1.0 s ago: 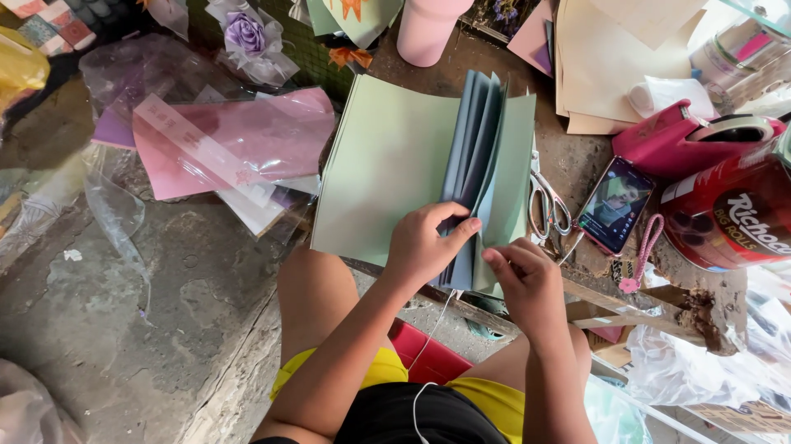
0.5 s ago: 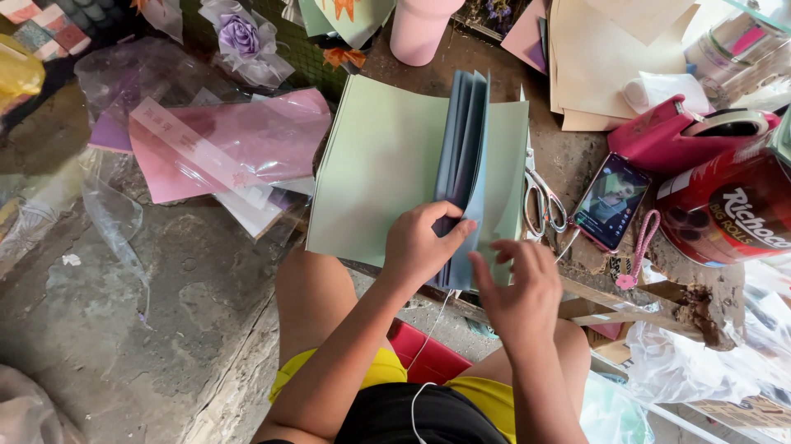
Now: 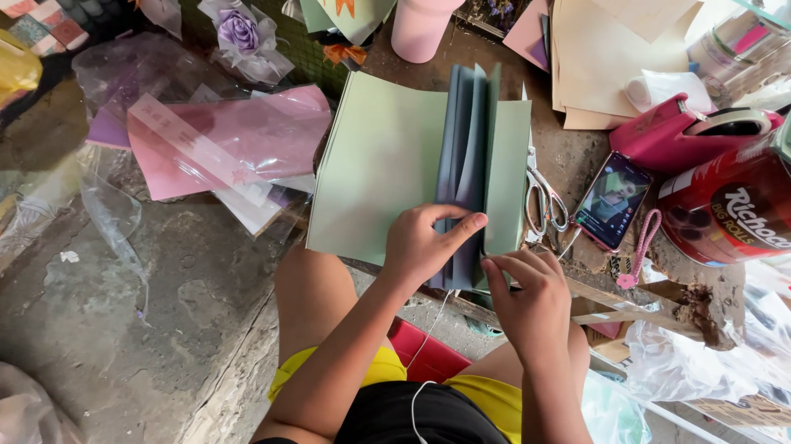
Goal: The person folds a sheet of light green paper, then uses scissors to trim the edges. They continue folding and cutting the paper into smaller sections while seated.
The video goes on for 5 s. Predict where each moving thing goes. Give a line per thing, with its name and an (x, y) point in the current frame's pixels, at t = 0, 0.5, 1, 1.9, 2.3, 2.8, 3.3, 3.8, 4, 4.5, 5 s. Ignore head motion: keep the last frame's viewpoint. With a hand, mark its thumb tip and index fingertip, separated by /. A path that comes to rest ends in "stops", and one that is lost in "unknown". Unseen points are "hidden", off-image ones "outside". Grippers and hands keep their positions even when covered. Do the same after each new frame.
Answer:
left hand: (483, 215)/(473, 215) (473, 221)/(465, 214) (473, 220)/(462, 219) (465, 202)/(470, 215) (457, 230)/(459, 201) (460, 217)/(456, 199) (451, 219)/(457, 201) (481, 219)/(471, 206) (473, 221)/(464, 211) (475, 216)/(468, 215) (457, 226)/(465, 178)
right hand: (488, 263)/(488, 267) (481, 261)/(504, 275) (467, 258)/(501, 251) (477, 258)/(497, 261) (466, 257)/(498, 248) (496, 260)/(513, 272) (487, 258)/(505, 273) (477, 259)/(516, 278) (498, 245)/(512, 277) (478, 253)/(505, 247) (489, 257)/(512, 274)

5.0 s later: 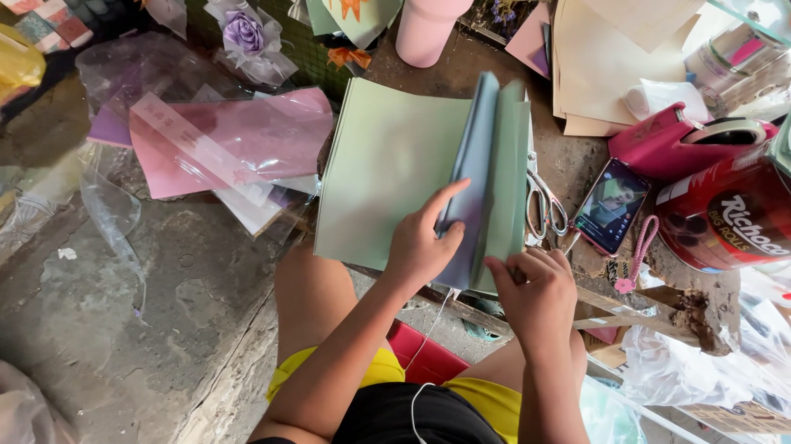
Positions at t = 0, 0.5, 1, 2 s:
left hand: (459, 229)/(467, 182) (469, 218)/(457, 205) (474, 219)/(454, 226) (463, 214)/(458, 220)
right hand: (490, 260)/(512, 277) (456, 264)/(485, 255) (446, 280)/(478, 252) (497, 264)/(513, 273)

